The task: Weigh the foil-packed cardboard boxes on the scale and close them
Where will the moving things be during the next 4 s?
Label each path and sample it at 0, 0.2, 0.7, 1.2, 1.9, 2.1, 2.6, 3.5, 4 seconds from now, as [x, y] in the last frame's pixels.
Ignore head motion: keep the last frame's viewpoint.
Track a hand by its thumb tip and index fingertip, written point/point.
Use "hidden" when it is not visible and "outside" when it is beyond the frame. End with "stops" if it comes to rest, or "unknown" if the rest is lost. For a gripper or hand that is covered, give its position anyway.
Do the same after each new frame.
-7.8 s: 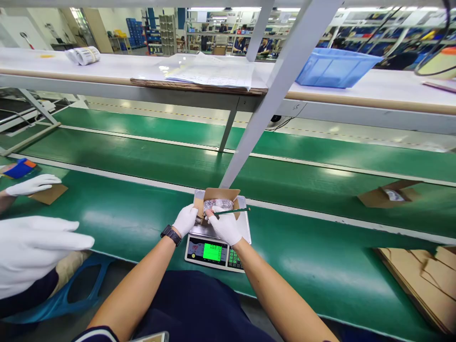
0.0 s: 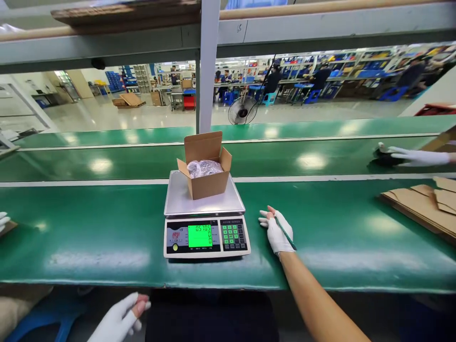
green pencil: [283, 231] [300, 221] [271, 163] [210, 146] [210, 146] [210, 146] [275, 153] [239, 170] [243, 156]
right hand: [269, 212]/[266, 209] [275, 203]/[265, 210] [218, 161]/[217, 167] [185, 162]/[191, 172] [186, 160]/[193, 172] [187, 160]/[193, 172] [220, 142]/[217, 148] [215, 174]/[213, 166] [215, 151]/[212, 159]

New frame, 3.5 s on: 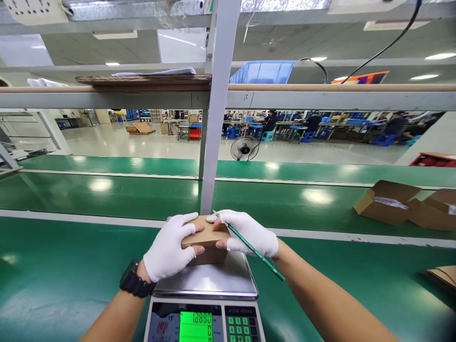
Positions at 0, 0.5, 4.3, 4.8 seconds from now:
green pencil: [248, 245] [253, 227] [305, 199] [309, 267]
cardboard box with foil pack: [205, 239] [207, 240] hidden [29, 252]
cardboard box with foil pack: [385, 204] [385, 204] [270, 197] [210, 244]
right hand: [218, 245]/[216, 231] [219, 215]/[215, 221] [289, 195]/[285, 200] [270, 240]/[258, 234]

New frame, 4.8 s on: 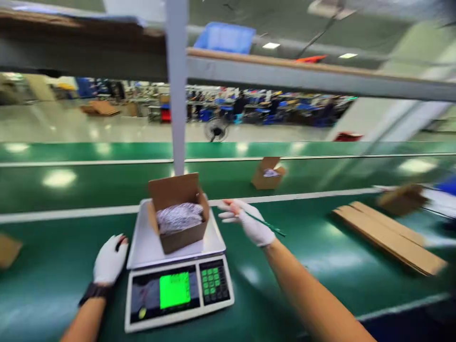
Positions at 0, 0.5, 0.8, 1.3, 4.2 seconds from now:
green pencil: [258, 220] [262, 240] [281, 227] [185, 197] [261, 224]
cardboard box with foil pack: [180, 219] [180, 219] [180, 219] [170, 220] outside
cardboard box with foil pack: [269, 175] [269, 175] [269, 175] [269, 175] [189, 219]
left hand: [132, 233]/[130, 232] [110, 266]/[117, 263] [100, 245]/[112, 240] [137, 226]/[150, 221] [109, 250]/[111, 256]
right hand: [230, 205]/[223, 203] [241, 227]/[233, 229] [244, 227]/[235, 236] [152, 219]/[159, 230] [227, 202]/[223, 202]

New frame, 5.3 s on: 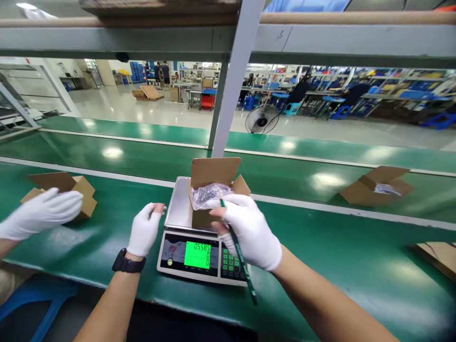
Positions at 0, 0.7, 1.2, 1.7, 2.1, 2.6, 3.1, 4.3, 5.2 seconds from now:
green pencil: [239, 252] [228, 230] [227, 178] [225, 179] [225, 178] [224, 178] [265, 199] [246, 184] [260, 186]
cardboard box with foil pack: [215, 197] [209, 200] [208, 197] [208, 196] [208, 196] [208, 196] [215, 199] [218, 206] [134, 211]
left hand: [161, 206]/[163, 209] [179, 193]/[182, 203] [182, 194]/[191, 202] [182, 195]/[191, 200] [182, 194]/[192, 200] [182, 194]/[192, 199] [197, 187]/[194, 177] [208, 210]/[215, 197] [147, 212]/[129, 203]
right hand: [217, 221]/[211, 214] [206, 195]/[200, 191] [191, 193]/[196, 206] [190, 194]/[194, 205] [191, 192]/[195, 207] [190, 192]/[195, 205] [238, 181]/[231, 178] [217, 176]/[216, 185] [253, 177]/[253, 178]

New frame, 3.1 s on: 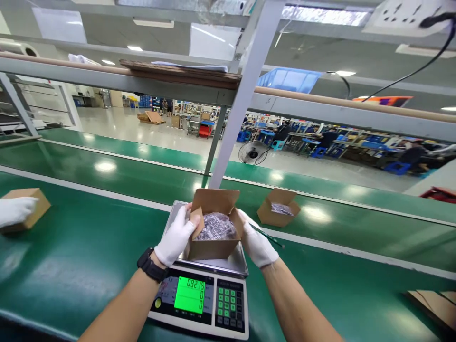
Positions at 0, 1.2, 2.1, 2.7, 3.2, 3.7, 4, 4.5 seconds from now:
green pencil: [262, 233] [244, 216] [255, 217] [272, 221] [294, 227] [266, 269] [263, 277] [313, 235]
cardboard box with foil pack: [214, 229] [218, 236] [124, 234] [67, 211] stops
cardboard box with foil pack: [278, 209] [278, 209] [278, 209] [233, 190] [246, 214] [203, 220] stops
left hand: [197, 214]/[194, 204] [207, 240]/[214, 226] [140, 236]/[122, 225] [155, 235]/[152, 229] [154, 235]/[152, 229] [149, 238]/[148, 235] [151, 240]/[151, 239] [152, 221]/[157, 223]
right hand: [237, 212]/[230, 208] [217, 205]/[216, 214] [248, 207]/[248, 208] [237, 195]/[237, 198] [265, 213]/[269, 221] [250, 245]/[249, 245] [253, 257]/[250, 251] [265, 229]/[259, 240]

